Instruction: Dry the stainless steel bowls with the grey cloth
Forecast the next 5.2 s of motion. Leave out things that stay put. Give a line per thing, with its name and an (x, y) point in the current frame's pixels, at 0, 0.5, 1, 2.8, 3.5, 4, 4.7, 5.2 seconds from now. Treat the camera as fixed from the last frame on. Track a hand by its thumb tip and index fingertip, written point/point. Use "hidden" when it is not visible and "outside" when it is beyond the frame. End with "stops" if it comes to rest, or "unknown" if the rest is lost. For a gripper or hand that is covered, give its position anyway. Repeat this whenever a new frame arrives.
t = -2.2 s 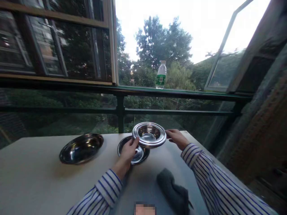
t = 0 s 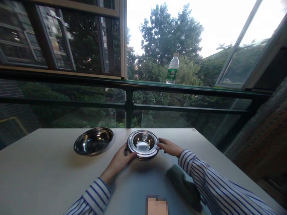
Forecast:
stack of stainless steel bowls: (143, 143) (142, 143) (143, 144) (153, 142) (170, 139) stops
left hand: (137, 152)/(134, 141) (134, 147)/(128, 141) (135, 147)/(127, 139) (138, 137)/(142, 141) (158, 135)/(159, 138) (166, 142)/(162, 137) (165, 142)/(161, 137) (161, 138)/(163, 139)

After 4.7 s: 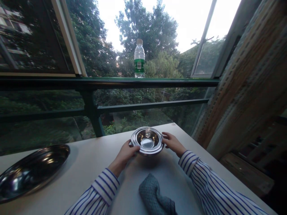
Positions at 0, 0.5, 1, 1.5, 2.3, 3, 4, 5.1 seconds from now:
stainless steel bowl: (34, 171) (34, 171) (34, 171) (34, 171) (34, 171) (34, 171) (30, 176) (22, 176)
left hand: (141, 147)/(138, 141) (136, 143)/(139, 143) (128, 146)/(130, 149) (115, 178)/(118, 178) outside (10, 192)/(21, 188) (18, 185)/(24, 179) (14, 182)/(22, 172)
right hand: (160, 136)/(160, 134) (159, 137)/(159, 137) (166, 138)/(165, 134) (163, 198)/(157, 182) (142, 188)/(142, 186) (96, 178)/(95, 183) unknown

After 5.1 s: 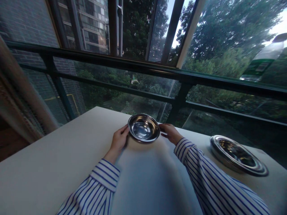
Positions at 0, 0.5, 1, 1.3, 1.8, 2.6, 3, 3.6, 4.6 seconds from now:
stainless steel bowl: (144, 128) (144, 123) (154, 125) (172, 133) (201, 152) (214, 161) (237, 169) stops
grey cloth: (242, 209) (242, 209) (242, 209) (242, 209) (242, 209) (242, 209) (243, 208) (231, 154) (212, 142)
left hand: (130, 128)/(129, 124) (128, 125)/(127, 121) (132, 127)/(130, 121) (144, 131)/(142, 125) (165, 141)/(162, 136) (171, 147)/(167, 142) (168, 140)/(165, 135) (218, 148)/(211, 140) (205, 139)/(197, 133)

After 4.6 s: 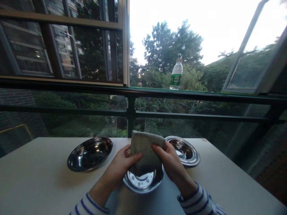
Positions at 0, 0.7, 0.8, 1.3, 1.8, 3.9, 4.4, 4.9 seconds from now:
stainless steel bowl: (143, 179) (143, 179) (143, 179) (143, 179) hidden hidden hidden (130, 170)
grey cloth: (147, 151) (145, 155) (147, 165) (166, 155) (168, 159) (145, 183) (145, 184) (149, 183)
left hand: (141, 149)/(141, 144) (137, 147)/(135, 139) (139, 149)/(138, 145) (123, 162)/(123, 167) unknown
right hand: (153, 145)/(151, 142) (154, 152)/(149, 143) (152, 153)/(146, 145) (169, 145)/(167, 143) (171, 152)/(168, 146) (140, 214)/(131, 200) outside/(130, 198) (139, 213)/(132, 197)

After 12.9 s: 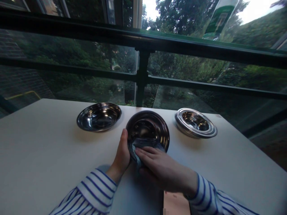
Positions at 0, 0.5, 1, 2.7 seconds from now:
grey cloth: (146, 147) (146, 146) (155, 148) (144, 144)
right hand: (144, 171)/(135, 152) (141, 170)/(134, 153) (146, 168)/(139, 161) (143, 168)/(135, 150)

